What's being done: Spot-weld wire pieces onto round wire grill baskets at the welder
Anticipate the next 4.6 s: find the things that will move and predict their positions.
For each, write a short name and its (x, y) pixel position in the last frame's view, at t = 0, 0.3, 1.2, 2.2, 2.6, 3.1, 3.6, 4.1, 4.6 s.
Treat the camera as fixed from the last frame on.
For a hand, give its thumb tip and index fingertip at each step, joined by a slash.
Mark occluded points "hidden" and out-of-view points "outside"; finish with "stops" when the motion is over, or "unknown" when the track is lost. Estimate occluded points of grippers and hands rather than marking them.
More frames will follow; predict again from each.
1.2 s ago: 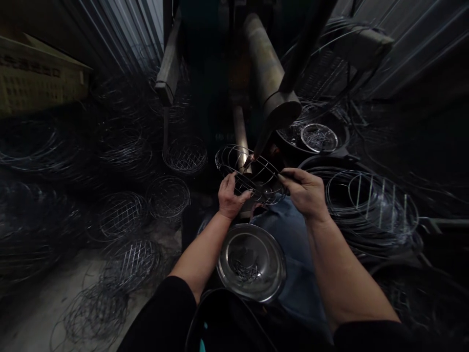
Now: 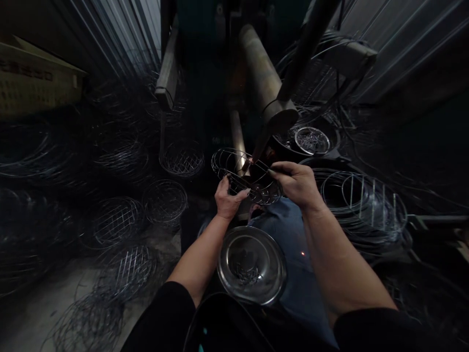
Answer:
left hand: (249, 190)/(233, 176) (250, 191)/(235, 178) (242, 185)/(230, 176) (242, 184)/(237, 184) (242, 184)/(237, 185) unknown
right hand: (268, 171)/(267, 170) (275, 181)/(274, 178) (255, 181)/(251, 180) (249, 179)/(246, 174) (247, 178)/(245, 172) (247, 176)/(244, 174) (285, 174)/(285, 170) (269, 169)/(269, 168) (277, 173)/(275, 172)

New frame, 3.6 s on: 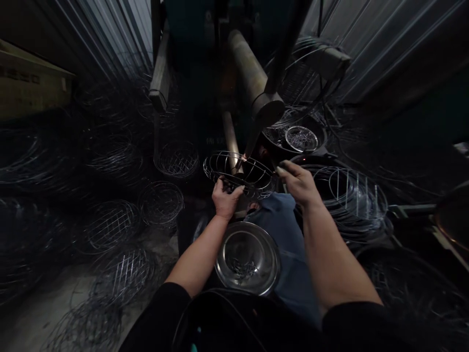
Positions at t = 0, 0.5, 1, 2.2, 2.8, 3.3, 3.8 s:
left hand: (244, 187)/(233, 182) (240, 183)/(232, 180) (241, 184)/(234, 182) (232, 178)/(232, 183) (228, 180)/(229, 181) (229, 179)/(231, 181) (234, 180)/(234, 185)
right hand: (275, 170)/(275, 167) (260, 165)/(260, 165) (268, 170)/(266, 169) (258, 165)/(259, 167) (257, 166)/(257, 164) (258, 161)/(257, 162) (259, 161)/(262, 161)

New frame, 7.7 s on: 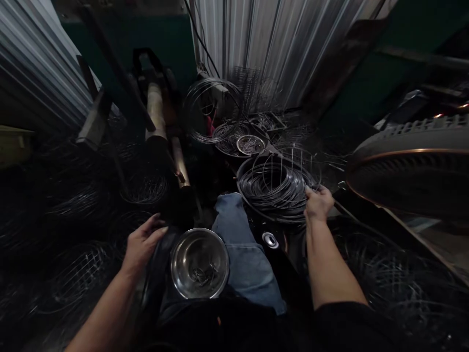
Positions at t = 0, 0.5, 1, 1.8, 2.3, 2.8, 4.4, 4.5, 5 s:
round wire grill basket: (293, 176) (244, 194) (183, 212) (199, 210) (206, 193) (186, 194) (169, 175) (167, 181) (162, 187)
left hand: (167, 227)/(160, 215) (212, 218)/(193, 182) (161, 232)/(150, 205) (172, 215)/(167, 192) (194, 199)/(179, 184) (184, 201)/(170, 184) (157, 191)/(152, 187) (158, 192)/(154, 187) (157, 197)/(155, 196)
right hand: (304, 184)/(309, 185) (270, 208)/(278, 202) (216, 216)/(218, 207) (225, 218)/(230, 209) (235, 190)/(235, 185) unknown

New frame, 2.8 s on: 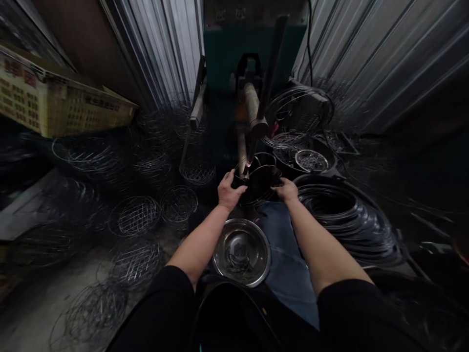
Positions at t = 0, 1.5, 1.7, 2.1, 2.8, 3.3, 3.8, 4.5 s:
round wire grill basket: (256, 180) (246, 161) (246, 165) (245, 166) (245, 168) (244, 168) (246, 167) (248, 167)
left hand: (246, 187)/(237, 168) (227, 171)/(219, 167) (227, 172)/(221, 167) (228, 175)/(224, 174) (229, 179)/(225, 176) (227, 179)/(223, 177) (229, 179)/(223, 177) (232, 179)/(226, 177)

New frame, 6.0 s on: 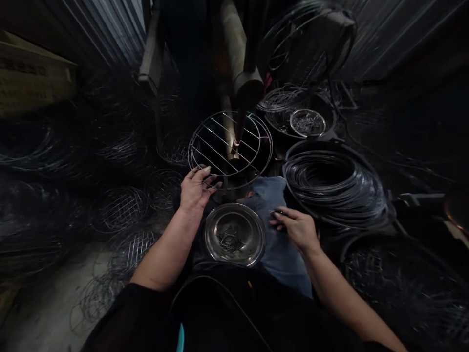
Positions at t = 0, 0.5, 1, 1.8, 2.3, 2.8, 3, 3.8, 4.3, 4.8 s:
round wire grill basket: (229, 148) (225, 134) (228, 134) (231, 137) (232, 137) (232, 138) (230, 137) (225, 132) (226, 137) (223, 133)
short wire piece: (274, 213) (276, 203) (274, 203) (252, 223) (280, 203) (269, 208) (271, 200) (216, 187) (209, 193) (240, 163)
left hand: (211, 167)/(202, 167) (207, 154)/(199, 155) (210, 153)/(202, 154) (214, 157)/(206, 156) (214, 157)/(206, 157) (216, 157)/(206, 156) (211, 155)/(203, 156) (211, 151)/(203, 152) (212, 154)/(204, 154) (206, 153)/(198, 152)
right hand: (271, 212)/(274, 209) (273, 202)/(279, 201) (268, 203)/(275, 203) (247, 228)/(248, 230) (280, 202)/(281, 200) (263, 207)/(268, 205) (270, 205)/(269, 203) (224, 190)/(217, 194) (209, 194)/(210, 193) (242, 162)/(243, 160)

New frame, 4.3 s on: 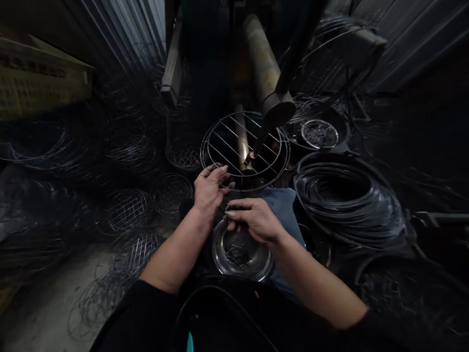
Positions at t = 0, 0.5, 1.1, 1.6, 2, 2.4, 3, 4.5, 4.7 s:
round wire grill basket: (244, 150) (243, 146) (240, 142) (239, 143) (241, 142) (242, 138) (242, 137) (235, 144) (235, 144)
short wire piece: (226, 207) (259, 178) (248, 176) (254, 175) (251, 176) (252, 170) (251, 167) (236, 170) (236, 171)
left hand: (230, 166)/(220, 165) (224, 165)/(214, 163) (221, 160)/(212, 158) (223, 160)/(213, 158) (224, 157)/(214, 154) (224, 153)/(215, 150) (223, 150)/(214, 148) (215, 154)/(207, 150) (215, 153)/(207, 149)
right hand: (227, 209)/(226, 208) (262, 177)/(261, 175) (248, 177)/(248, 177) (253, 170)/(253, 170) (250, 173)/(252, 173) (251, 171)/(254, 172) (252, 167)/(254, 166) (278, 235)/(282, 229) (279, 235)/(287, 233)

